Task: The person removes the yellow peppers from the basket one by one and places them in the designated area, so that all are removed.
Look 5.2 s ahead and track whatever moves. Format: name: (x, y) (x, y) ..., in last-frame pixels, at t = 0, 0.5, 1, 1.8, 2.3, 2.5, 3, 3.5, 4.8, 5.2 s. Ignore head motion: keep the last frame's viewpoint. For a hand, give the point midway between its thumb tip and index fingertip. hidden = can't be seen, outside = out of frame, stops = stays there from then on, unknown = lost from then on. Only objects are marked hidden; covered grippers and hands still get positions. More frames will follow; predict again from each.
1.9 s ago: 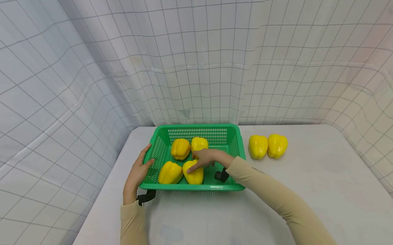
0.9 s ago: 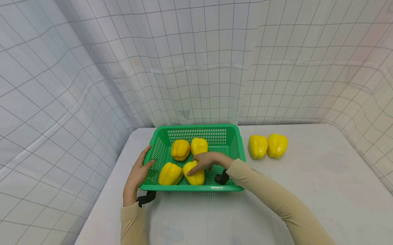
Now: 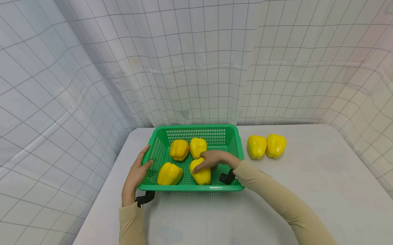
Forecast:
yellow bell pepper: (200, 171) (200, 169) (202, 165) (208, 156) (220, 147) (227, 143) (246, 135) (270, 131) (299, 139) (299, 143)
right hand: (190, 164) (190, 161) (191, 158) (199, 151) (212, 140) (220, 135) (241, 128) (265, 125) (295, 133) (295, 138)

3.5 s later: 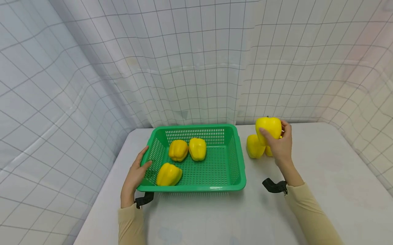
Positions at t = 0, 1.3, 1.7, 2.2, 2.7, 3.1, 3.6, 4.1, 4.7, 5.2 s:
yellow bell pepper: (268, 131) (298, 138) (298, 142) (296, 144) stops
right hand: (263, 124) (294, 132) (294, 137) (293, 139) (294, 141) (293, 141) (297, 139) (290, 132) (260, 131) (239, 130)

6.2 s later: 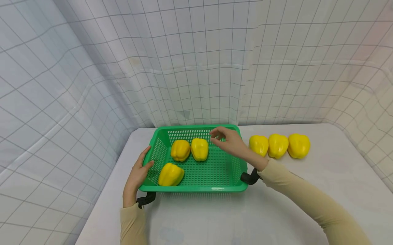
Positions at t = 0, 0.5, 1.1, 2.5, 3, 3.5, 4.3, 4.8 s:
yellow bell pepper: (200, 150) (200, 150) (200, 150) (199, 150) (199, 153) (202, 158) (203, 160) (201, 158)
right hand: (204, 137) (196, 139) (193, 141) (189, 145) (189, 149) (192, 154) stops

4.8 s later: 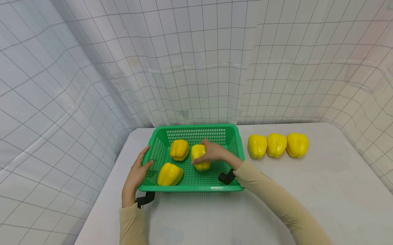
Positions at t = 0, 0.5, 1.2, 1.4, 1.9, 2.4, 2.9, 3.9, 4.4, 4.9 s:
yellow bell pepper: (200, 157) (200, 151) (210, 146) (214, 146) (232, 143) (257, 147) (262, 157) (262, 169) stops
right hand: (191, 153) (190, 147) (201, 142) (204, 141) (224, 138) (251, 141) (257, 152) (255, 164) stops

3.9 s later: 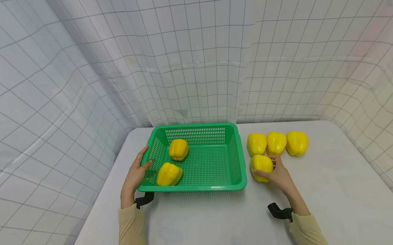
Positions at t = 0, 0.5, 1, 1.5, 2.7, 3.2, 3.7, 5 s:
right hand: (255, 163) (256, 163) (256, 163) (260, 160) (201, 144) (180, 156) (171, 161) (162, 167)

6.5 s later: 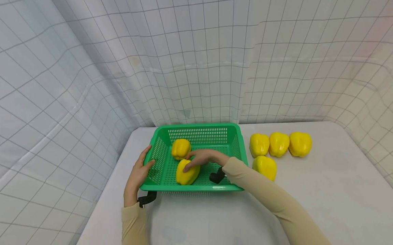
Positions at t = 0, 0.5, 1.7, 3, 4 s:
yellow bell pepper: (187, 172) (195, 168) (202, 153) (237, 145) (282, 150)
right hand: (179, 166) (184, 161) (193, 146) (232, 135) (279, 143)

